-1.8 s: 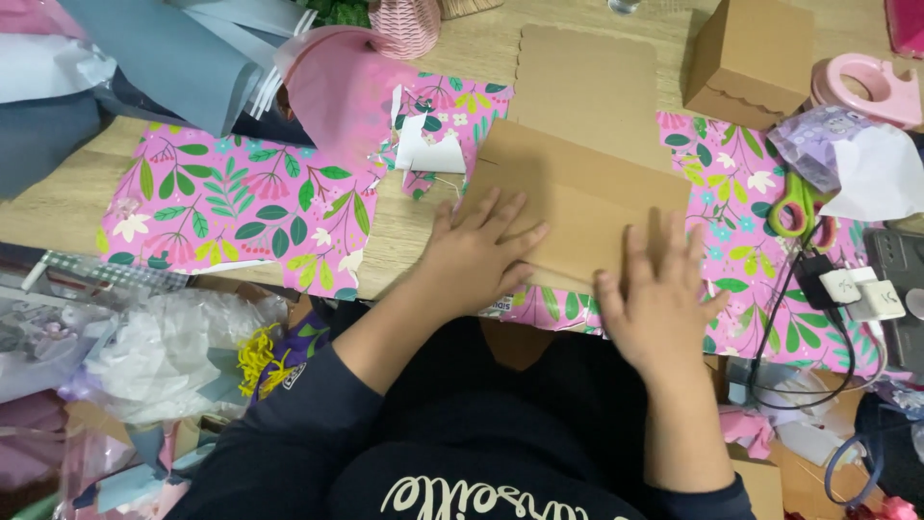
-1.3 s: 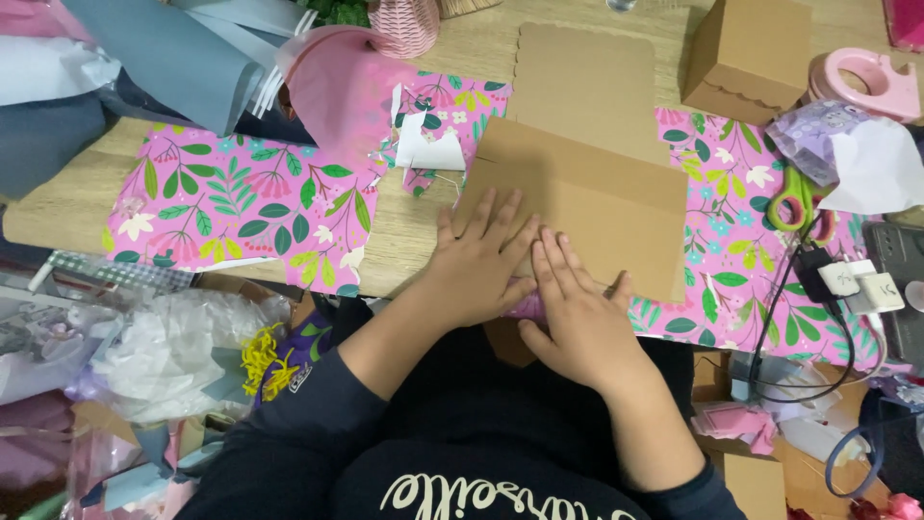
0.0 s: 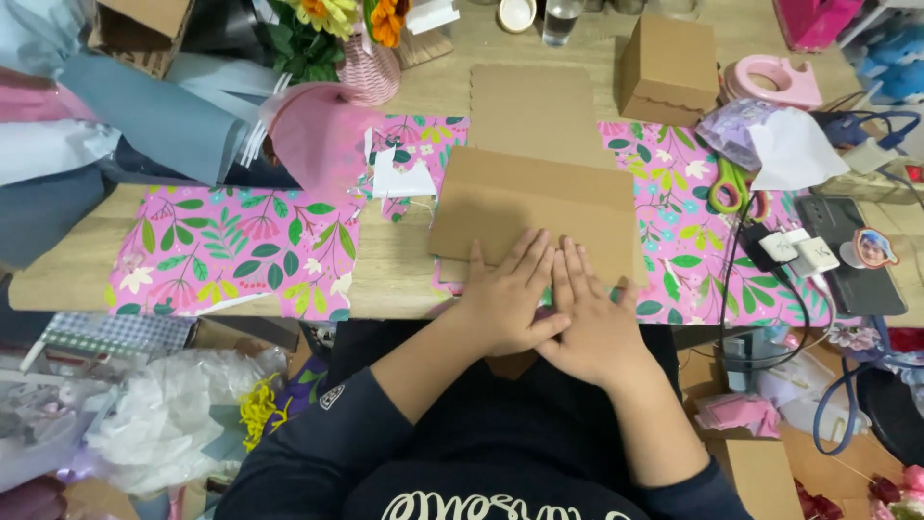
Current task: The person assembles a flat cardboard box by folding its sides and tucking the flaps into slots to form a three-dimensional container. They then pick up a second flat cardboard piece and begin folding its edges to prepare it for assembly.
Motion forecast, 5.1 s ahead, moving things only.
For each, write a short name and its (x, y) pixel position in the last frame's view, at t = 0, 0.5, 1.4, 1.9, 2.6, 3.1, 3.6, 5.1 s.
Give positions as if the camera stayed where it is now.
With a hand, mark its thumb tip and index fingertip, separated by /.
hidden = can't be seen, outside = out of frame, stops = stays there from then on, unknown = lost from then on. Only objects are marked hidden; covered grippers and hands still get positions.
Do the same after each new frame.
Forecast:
flat brown cardboard box blank with scalloped flap: (531, 217) (535, 219) (515, 212) (522, 156) (511, 167) (586, 142) (562, 197) (520, 228)
left hand: (568, 321)/(552, 252) (521, 304)/(494, 240) (465, 275)/(462, 261) (483, 231)/(480, 211) (471, 221)/(473, 220) (415, 192)/(433, 205) (473, 243)/(462, 228) (459, 281)/(483, 249)
right hand: (534, 327)/(555, 257) (582, 325)/(617, 255) (605, 286)/(627, 244) (541, 300)/(539, 222) (611, 250)/(591, 238) (611, 264)/(598, 243) (605, 256)/(624, 222) (571, 320)/(551, 254)

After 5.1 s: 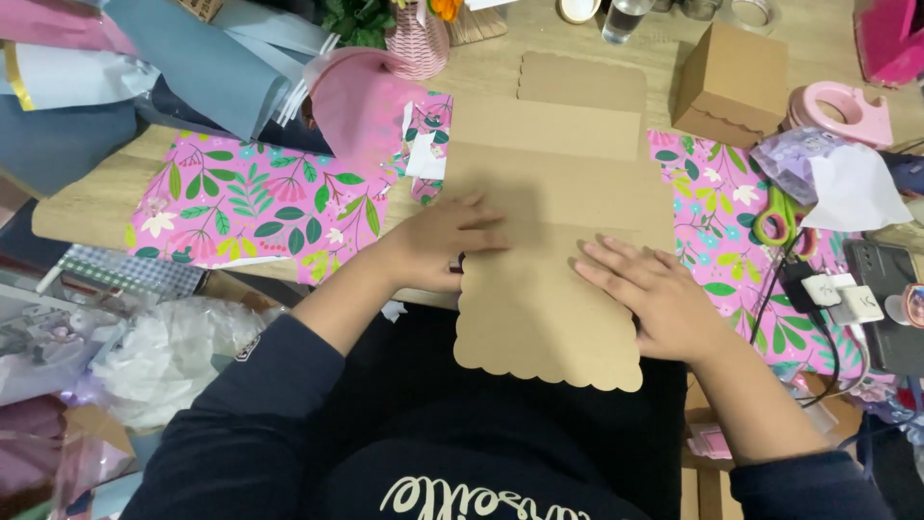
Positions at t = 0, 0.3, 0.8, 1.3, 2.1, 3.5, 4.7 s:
flat brown cardboard box blank with scalloped flap: (552, 231) (555, 220) (555, 188) (549, 192) (552, 194) (557, 197) (566, 183)
left hand: (479, 276)/(509, 247) (470, 266)/(490, 258) (493, 229)/(475, 162) (531, 274)/(526, 237) (518, 307)/(498, 232) (473, 255)/(437, 180) (510, 286)/(504, 282)
right hand: (589, 334)/(579, 262) (599, 295)/(575, 270) (602, 245)/(632, 200) (569, 249)/(570, 220) (581, 285)/(597, 235) (600, 275)/(631, 282) (586, 305)/(594, 291)

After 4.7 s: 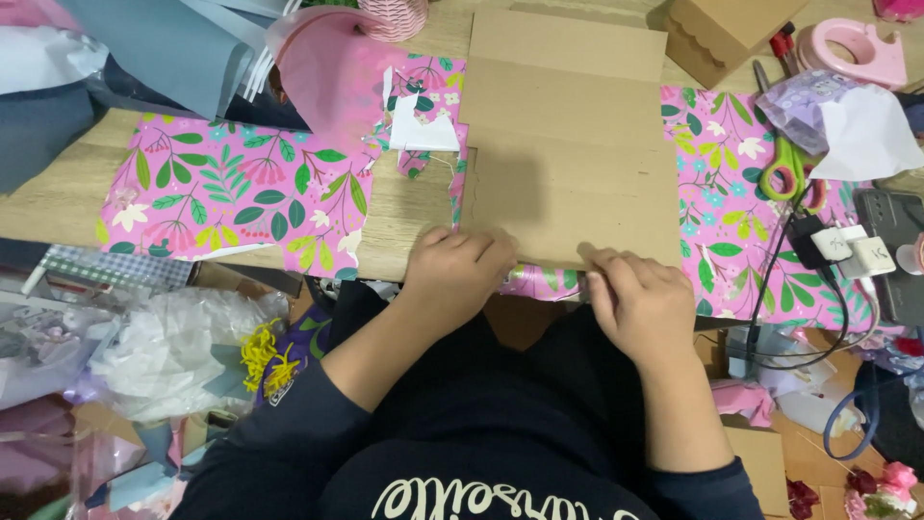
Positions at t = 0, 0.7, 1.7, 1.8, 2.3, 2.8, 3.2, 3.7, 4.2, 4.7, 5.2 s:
flat brown cardboard box blank with scalloped flap: (563, 144) (556, 137) (559, 136) (555, 138) (555, 137) (557, 148) (602, 198) (629, 219) (620, 214) (491, 164) (496, 168)
left hand: (508, 258)/(502, 254) (523, 229)/(518, 239) (516, 286)/(535, 242) (518, 283)/(536, 241) (509, 303)/(530, 246) (481, 276)/(484, 258) (439, 232)/(447, 192) (485, 224)/(500, 197) (502, 208)/(505, 195) (391, 232)/(385, 225) (411, 252)/(396, 242)
right hand: (588, 272)/(595, 258) (590, 255)/(592, 205) (578, 257)/(606, 204) (557, 264)/(573, 208) (592, 269)/(609, 210) (609, 277)/(611, 281) (761, 300)/(747, 312) (803, 317)/(818, 320) (809, 289)/(804, 288) (611, 280)/(652, 254) (615, 268)/(613, 266)

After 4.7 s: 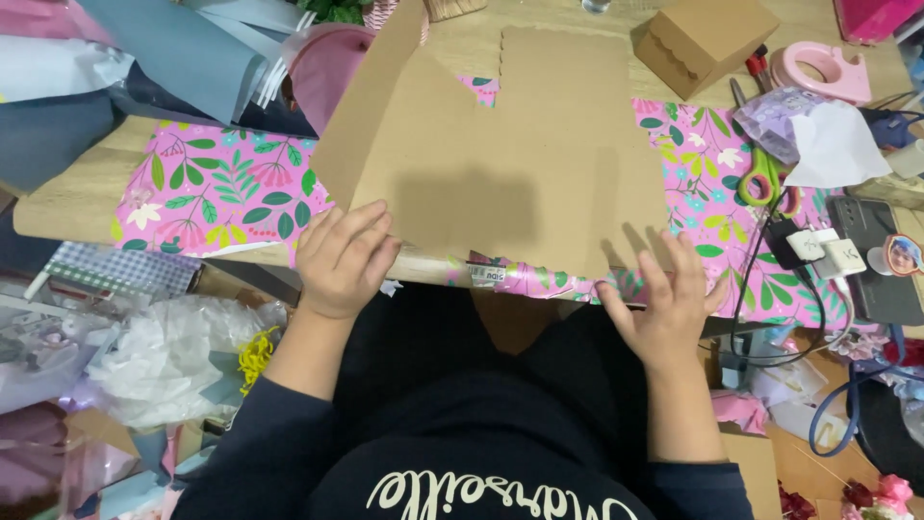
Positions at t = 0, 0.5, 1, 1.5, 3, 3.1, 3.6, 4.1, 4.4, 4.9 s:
flat brown cardboard box blank with scalloped flap: (491, 166) (495, 173) (502, 170) (504, 165) (502, 179) (501, 181) (504, 182) (514, 161) stops
left hand: (397, 228)/(392, 221) (415, 249)/(401, 239) (541, 254)/(538, 238) (543, 251)/(532, 246) (465, 289)/(459, 226) (463, 287)/(466, 229) (439, 290)/(443, 248) (449, 204)/(450, 194) (450, 199)/(449, 179) (451, 217)/(459, 206)
right hand: (603, 280)/(641, 253) (607, 269)/(605, 266) (618, 240)/(639, 202) (602, 265)/(612, 239) (561, 270)/(578, 240) (526, 278)/(531, 257) (522, 270)/(524, 265) (533, 213)/(537, 204) (530, 207)/(549, 188) (494, 242)/(489, 237)

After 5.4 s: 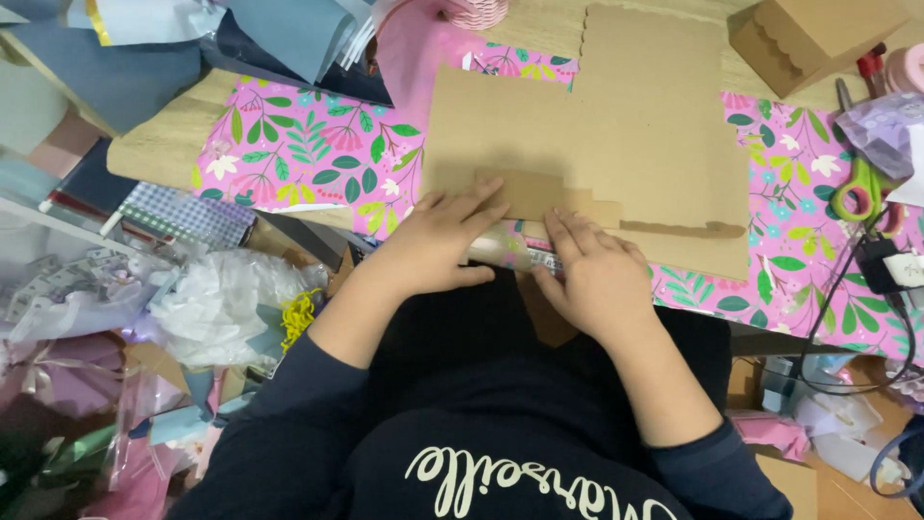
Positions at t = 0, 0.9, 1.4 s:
left hand: (489, 277)/(501, 212) (467, 191)/(458, 166) (460, 182)/(437, 146)
right hand: (537, 272)/(551, 218) (557, 254)/(568, 226) (590, 280)/(589, 247)

